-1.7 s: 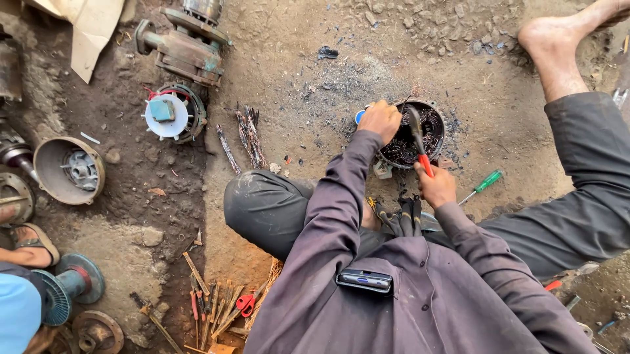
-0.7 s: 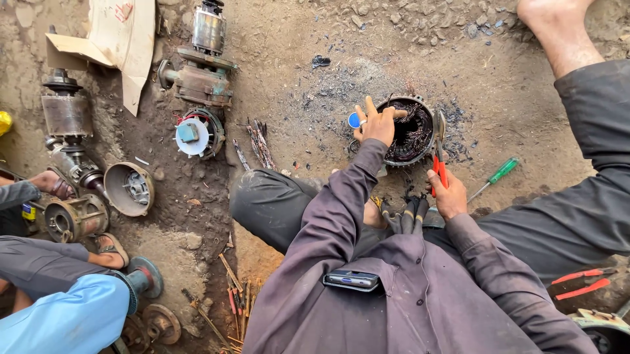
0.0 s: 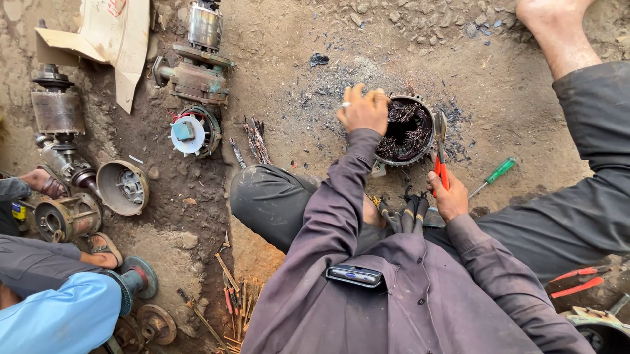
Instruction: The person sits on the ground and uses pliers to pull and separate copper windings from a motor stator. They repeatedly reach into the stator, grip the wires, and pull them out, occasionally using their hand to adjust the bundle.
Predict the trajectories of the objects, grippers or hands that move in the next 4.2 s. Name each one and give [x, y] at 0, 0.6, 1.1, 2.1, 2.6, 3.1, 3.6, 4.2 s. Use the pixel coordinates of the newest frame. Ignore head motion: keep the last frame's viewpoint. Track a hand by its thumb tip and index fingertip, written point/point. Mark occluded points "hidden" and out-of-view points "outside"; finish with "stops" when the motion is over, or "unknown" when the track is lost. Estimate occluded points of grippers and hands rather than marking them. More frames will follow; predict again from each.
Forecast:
red-handled cutting pliers: [440, 153] [434, 156] [430, 158] [426, 167] [410, 158] [416, 149] [422, 162] [414, 155]
left hand: [381, 93]/[386, 102] [380, 117]/[380, 111] [379, 111]/[378, 108] [390, 130]/[392, 125] [385, 114]/[387, 109] [384, 115]/[388, 92] [390, 115]/[389, 85] [392, 120]/[396, 87]
right hand: [432, 174]/[433, 172] [428, 177]/[432, 173] [424, 180]/[432, 172] [423, 191]/[428, 183] [408, 179]/[409, 186] [414, 166]/[425, 180] [415, 186]/[423, 182] [412, 186]/[418, 175]

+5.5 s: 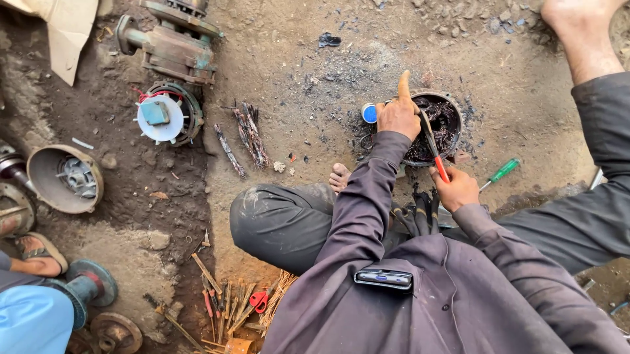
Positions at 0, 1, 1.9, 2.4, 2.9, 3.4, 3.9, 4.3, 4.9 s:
red-handled cutting pliers: [434, 149] [432, 145] [438, 105] [438, 107] [435, 131] [438, 129] [428, 138] [424, 139] [437, 137]
left hand: [411, 116]/[402, 71] [409, 110]/[402, 62] [422, 84]/[419, 58] [421, 85]/[409, 28] [418, 84]/[409, 77] [413, 97]/[407, 53] [435, 122]/[410, 62] [432, 120]/[413, 61] [440, 120]/[411, 59]
right hand: [431, 168]/[439, 174] [429, 163]/[438, 162] [404, 132]/[410, 118] [409, 115]/[419, 102] [449, 159]/[431, 162] [453, 152]/[452, 151] [436, 165]/[443, 168] [428, 166]/[421, 167] [437, 159]/[437, 172]

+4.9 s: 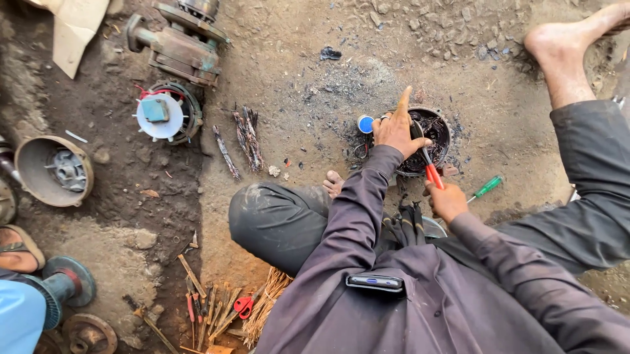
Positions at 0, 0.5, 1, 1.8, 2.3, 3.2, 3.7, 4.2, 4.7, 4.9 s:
red-handled cutting pliers: [427, 160] [432, 166] [420, 165] [421, 163] [415, 169] [424, 163] [423, 165] [430, 161] stops
left hand: [430, 145]/[405, 87] [417, 136]/[406, 88] [389, 120]/[383, 98] [391, 113]/[392, 98] [392, 116]/[401, 106] [387, 124]/[402, 101] [388, 124]/[401, 95] stops
right hand: [426, 182]/[426, 195] [414, 181]/[412, 181] [406, 181]/[406, 177] [408, 189]/[407, 182] [416, 195]/[414, 196] [432, 181]/[424, 197] [436, 171]/[435, 165] [444, 166]/[438, 162] [446, 164]/[439, 162] [446, 161]/[439, 160]

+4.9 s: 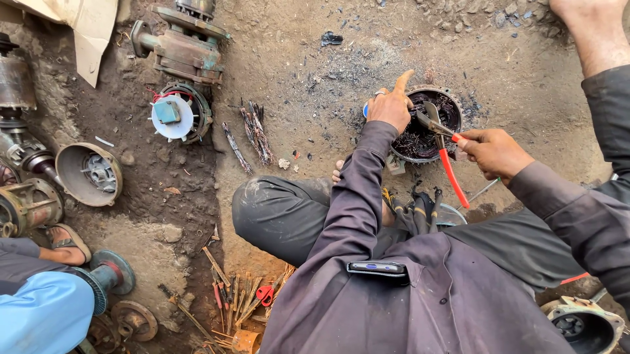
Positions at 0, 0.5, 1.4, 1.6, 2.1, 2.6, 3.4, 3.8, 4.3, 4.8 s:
red-handled cutting pliers: [447, 141] [419, 147] [448, 141] [445, 139] [425, 145] [430, 145] [445, 134] [426, 141] [427, 140] [428, 126]
left hand: [399, 106]/[409, 69] [399, 105]/[407, 68] [405, 93]/[406, 64] [424, 146]/[418, 141] [436, 156]/[453, 153] [438, 146]/[463, 160] [440, 151]/[484, 171] [417, 168]/[426, 190] [419, 164]/[433, 184] [417, 147]/[431, 169]
right hand: [461, 142]/[454, 141] [427, 160]/[428, 155] [455, 147]/[461, 140] [451, 144]/[458, 136] [423, 157]/[432, 152] [418, 157]/[431, 152] [454, 134]/[464, 133] [437, 146]/[446, 148] [429, 144]/[439, 142] [432, 133]/[446, 129]

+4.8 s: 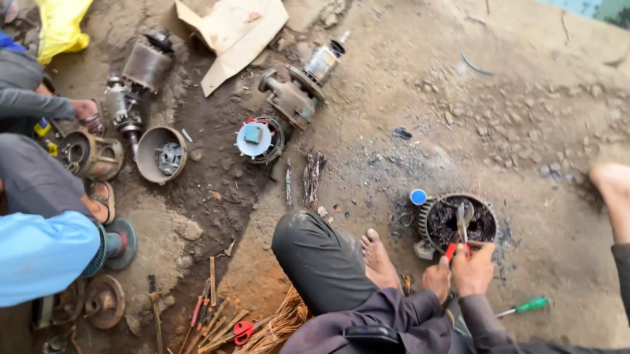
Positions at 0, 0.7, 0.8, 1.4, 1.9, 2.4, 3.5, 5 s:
red-handled cutting pliers: [462, 236] [460, 237] [459, 240] [461, 250] [472, 254] [476, 259] [460, 260] [451, 257]
left hand: [447, 250]/[452, 277] [481, 249]/[507, 271] [480, 254]/[496, 267] [445, 256]/[470, 266] [473, 264]/[475, 278] [482, 278]/[481, 292] [454, 210]/[449, 183] [441, 206]/[456, 180]
right hand: [464, 244]/[477, 245] [447, 276]/[477, 259] [446, 279]/[468, 264] [443, 289]/[475, 279] [466, 293]/[468, 277] [471, 286]/[465, 293] [442, 276]/[437, 269] [437, 277]/[432, 271]

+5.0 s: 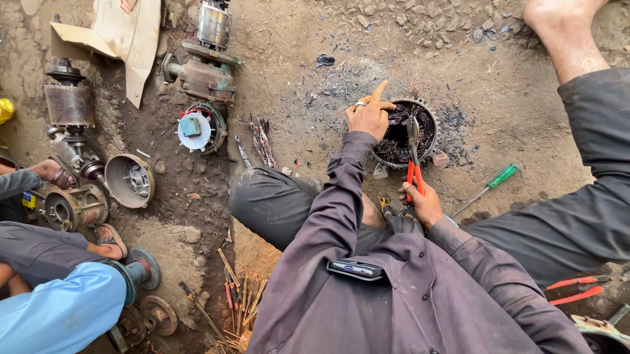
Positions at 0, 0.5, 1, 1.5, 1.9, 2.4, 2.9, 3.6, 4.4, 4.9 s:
red-handled cutting pliers: [413, 157] [410, 151] [418, 142] [417, 149] [422, 158] [414, 163] [415, 160] [427, 139] [421, 123] [413, 112]
left hand: [381, 113]/[386, 80] [382, 112]/[383, 79] [388, 113]/[383, 79] [391, 115]/[387, 79] [383, 111]/[386, 84] [382, 108]/[377, 88] [375, 111]/[372, 97] [443, 163]/[467, 162] [447, 151]/[463, 141] [435, 151]/[454, 143]
right hand: [405, 182]/[402, 177] [408, 176]/[403, 183] [420, 165]/[412, 182] [408, 172]/[412, 184] [413, 180]/[411, 182] [411, 189]/[416, 197] [417, 182]/[418, 191] [425, 139]/[424, 133] [396, 115]/[408, 112] [395, 103]/[413, 99]

